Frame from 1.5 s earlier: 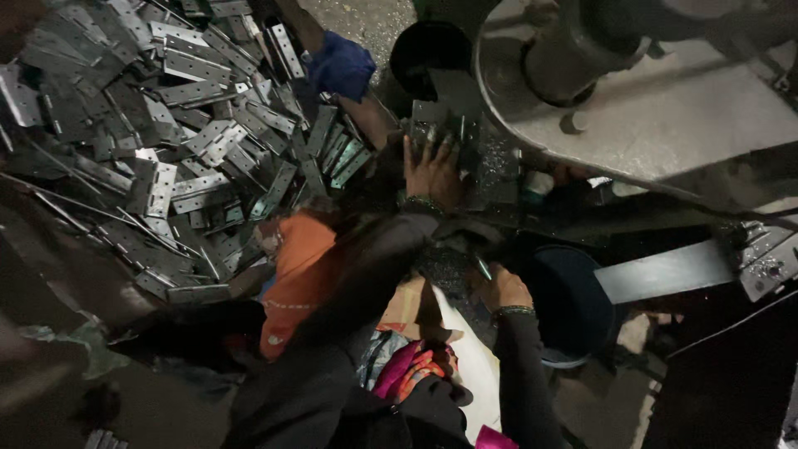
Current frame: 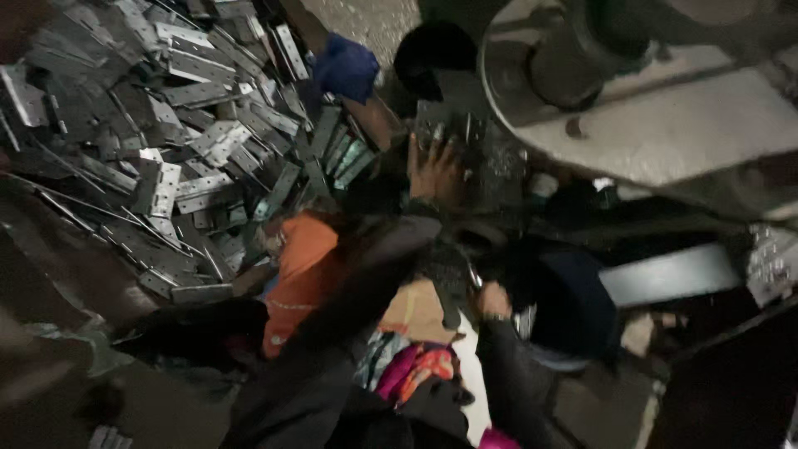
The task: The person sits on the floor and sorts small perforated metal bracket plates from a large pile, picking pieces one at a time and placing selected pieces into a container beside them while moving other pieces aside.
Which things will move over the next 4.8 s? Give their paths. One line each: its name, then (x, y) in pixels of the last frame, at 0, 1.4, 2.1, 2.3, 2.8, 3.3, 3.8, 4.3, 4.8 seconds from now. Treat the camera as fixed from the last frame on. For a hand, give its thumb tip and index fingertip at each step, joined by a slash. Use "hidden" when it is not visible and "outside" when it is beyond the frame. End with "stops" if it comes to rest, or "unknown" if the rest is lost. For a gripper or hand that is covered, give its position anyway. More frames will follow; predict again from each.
perforated steel hinge: (453, 135) (455, 120) (452, 175) (448, 165) (447, 162) (449, 161) (448, 158) (451, 149) (450, 135)
left hand: (468, 173)/(459, 152) (467, 159)/(462, 129) (453, 194)/(458, 171) (472, 193)/(472, 172) (467, 198)/(456, 167) (458, 199)/(455, 172) (460, 195)/(458, 168) (465, 187)/(458, 165) (459, 181)/(450, 165)
right hand: (465, 289)/(480, 292) (473, 285)/(486, 287) (473, 279)/(485, 273) (472, 281)/(484, 282) (478, 280)/(490, 278) (476, 284)/(491, 284) (465, 283)/(476, 287) stops

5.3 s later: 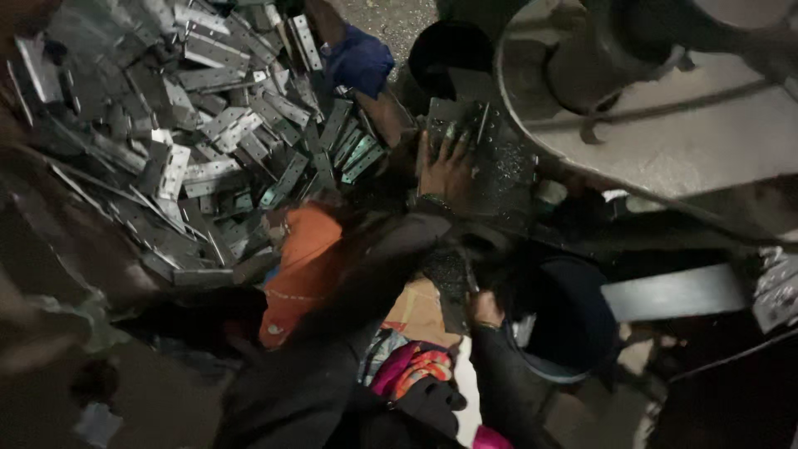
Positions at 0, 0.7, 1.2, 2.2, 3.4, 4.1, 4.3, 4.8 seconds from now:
metal press lever handle: (473, 283) (498, 273) (502, 277) (485, 276) (493, 281) (481, 283) stops
perforated steel hinge: (231, 128) (231, 128) (220, 112) (258, 156) (463, 169) stops
left hand: (477, 172)/(472, 153) (473, 167)/(475, 146) (265, 116)/(230, 87) (277, 151)/(264, 148) (487, 204)/(475, 177) (472, 193)/(468, 174) (476, 212)/(469, 192) (482, 208)/(474, 180)
right hand: (467, 292)/(480, 297) (483, 283)/(497, 287) (490, 284)/(506, 290) (473, 285)/(491, 289) (484, 289)/(498, 284) (474, 288)/(487, 289) (478, 286)/(492, 284) (471, 297)/(485, 297)

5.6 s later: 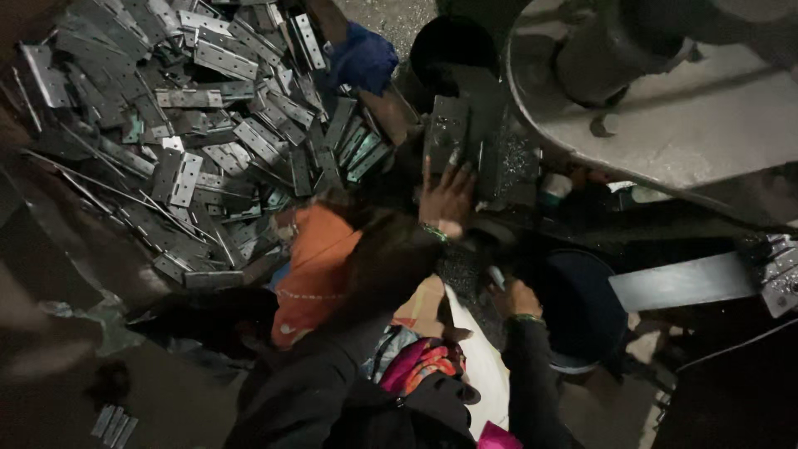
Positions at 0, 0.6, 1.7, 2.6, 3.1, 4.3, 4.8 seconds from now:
perforated steel hinge: (465, 162) (465, 159) (471, 133) (467, 134) (465, 135) (469, 122) (470, 121)
left hand: (473, 200)/(472, 176) (472, 197)/(473, 170) (481, 171)/(477, 143) (480, 177)/(474, 159) (477, 175)/(474, 156) (477, 160)/(477, 134) (477, 158)/(477, 130)
right hand: (493, 284)/(509, 284) (484, 283)/(502, 283) (485, 286)/(502, 285) (476, 283)/(491, 288) (485, 285)/(503, 287) (484, 287)/(495, 288) (484, 281)/(499, 281)

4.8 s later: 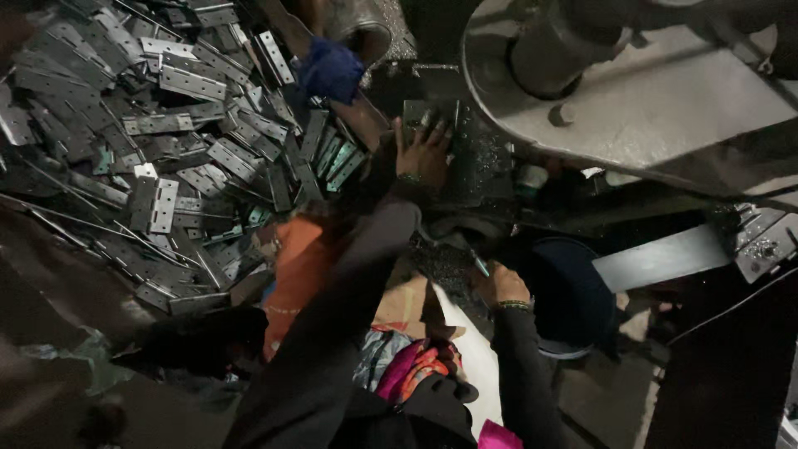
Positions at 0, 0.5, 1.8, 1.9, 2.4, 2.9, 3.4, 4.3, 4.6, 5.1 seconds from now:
metal press lever handle: (481, 266) (473, 272) (476, 265) (478, 267) (472, 271) (484, 273) (485, 270) (467, 279) (479, 275) (476, 275)
perforated steel hinge: (441, 121) (440, 115) (445, 175) (443, 174) (438, 157) (441, 162) (439, 150) (438, 136) (439, 124) (444, 122)
left hand: (452, 156)/(450, 129) (450, 149)/(451, 121) (458, 208)/(463, 172) (450, 205)/(453, 173) (465, 192)/(451, 157) (456, 194)/(453, 165) (454, 186)/(452, 159) (453, 173)/(449, 156) (457, 158)/(450, 136) (454, 160)/(452, 143)
right hand: (473, 277)/(488, 275) (463, 280)/(478, 280) (466, 272)/(478, 272) (466, 270)/(478, 272) (466, 277)/(478, 271) (477, 285)/(487, 279) (485, 282)/(495, 273) (456, 287)/(468, 286) (471, 284)/(484, 284) (468, 282)/(485, 284)

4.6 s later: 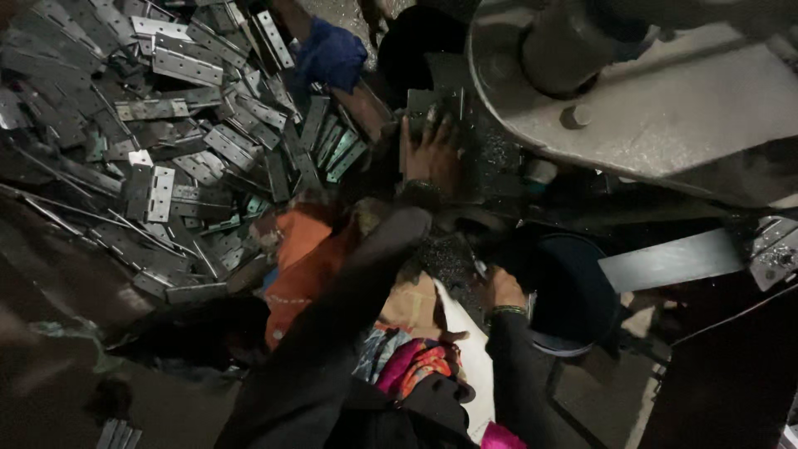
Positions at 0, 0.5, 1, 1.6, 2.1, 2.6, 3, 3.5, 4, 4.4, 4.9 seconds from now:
metal press lever handle: (481, 268) (479, 269) (481, 262) (492, 255) (496, 257) (483, 255) (477, 250) (476, 249) (476, 261) (489, 289) (489, 289)
perforated steel hinge: (199, 202) (199, 202) hidden hidden (194, 183) (208, 191) (171, 269) (132, 295) (153, 297) (178, 286) (145, 305)
left hand: (463, 149)/(457, 126) (460, 151)/(459, 133) (422, 191)/(425, 175) (262, 215)/(240, 205) (247, 183)/(245, 156) (219, 193)/(211, 173) (165, 262)/(179, 256) (142, 282)/(152, 272) (154, 305)/(155, 281) (185, 313)/(157, 299) (160, 305)/(118, 296)
right hand: (473, 277)/(487, 277) (470, 275)/(487, 277) (472, 266)/(483, 258) (481, 261)/(496, 261) (488, 264)/(506, 267) (475, 260)/(488, 253) (468, 254)/(482, 244) (468, 249)/(483, 241) (465, 260)/(487, 245) (383, 330)/(381, 314) (382, 314)/(380, 302)

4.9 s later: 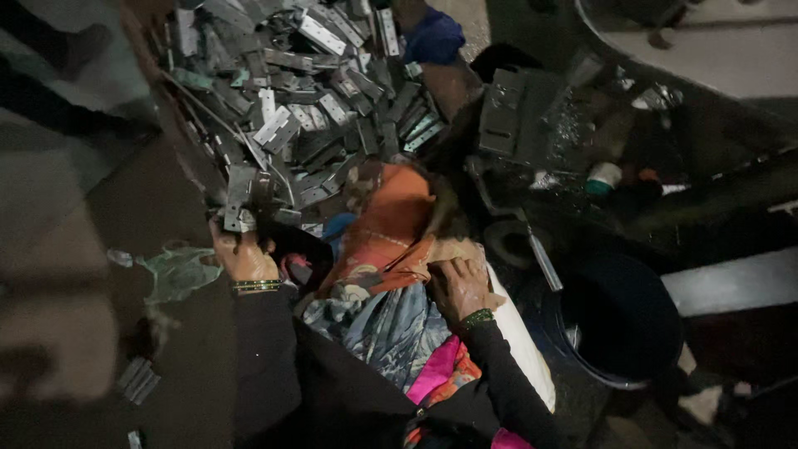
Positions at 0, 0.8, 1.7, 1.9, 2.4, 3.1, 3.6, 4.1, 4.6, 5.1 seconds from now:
perforated steel hinge: (247, 196) (343, 194) (358, 217) (352, 220) (338, 229) (346, 223) (358, 219) (367, 215) (362, 215) (354, 212)
left hand: (249, 213)/(218, 200) (334, 217)/(323, 194) (351, 236)/(344, 216) (345, 243)/(338, 220) (324, 239)/(338, 227) (339, 244)/(342, 224) (348, 232)/(355, 220) (357, 226)/(356, 211) (359, 222)/(352, 207) (347, 225)/(345, 209)
right hand: (433, 279)/(434, 266) (424, 286)/(423, 276) (419, 288)/(421, 280) (413, 289)/(417, 283) (407, 298)/(409, 285) (406, 297)/(411, 282) (417, 291)/(419, 281) (426, 288)/(426, 280) (421, 291)/(423, 283) (421, 274)/(421, 265)

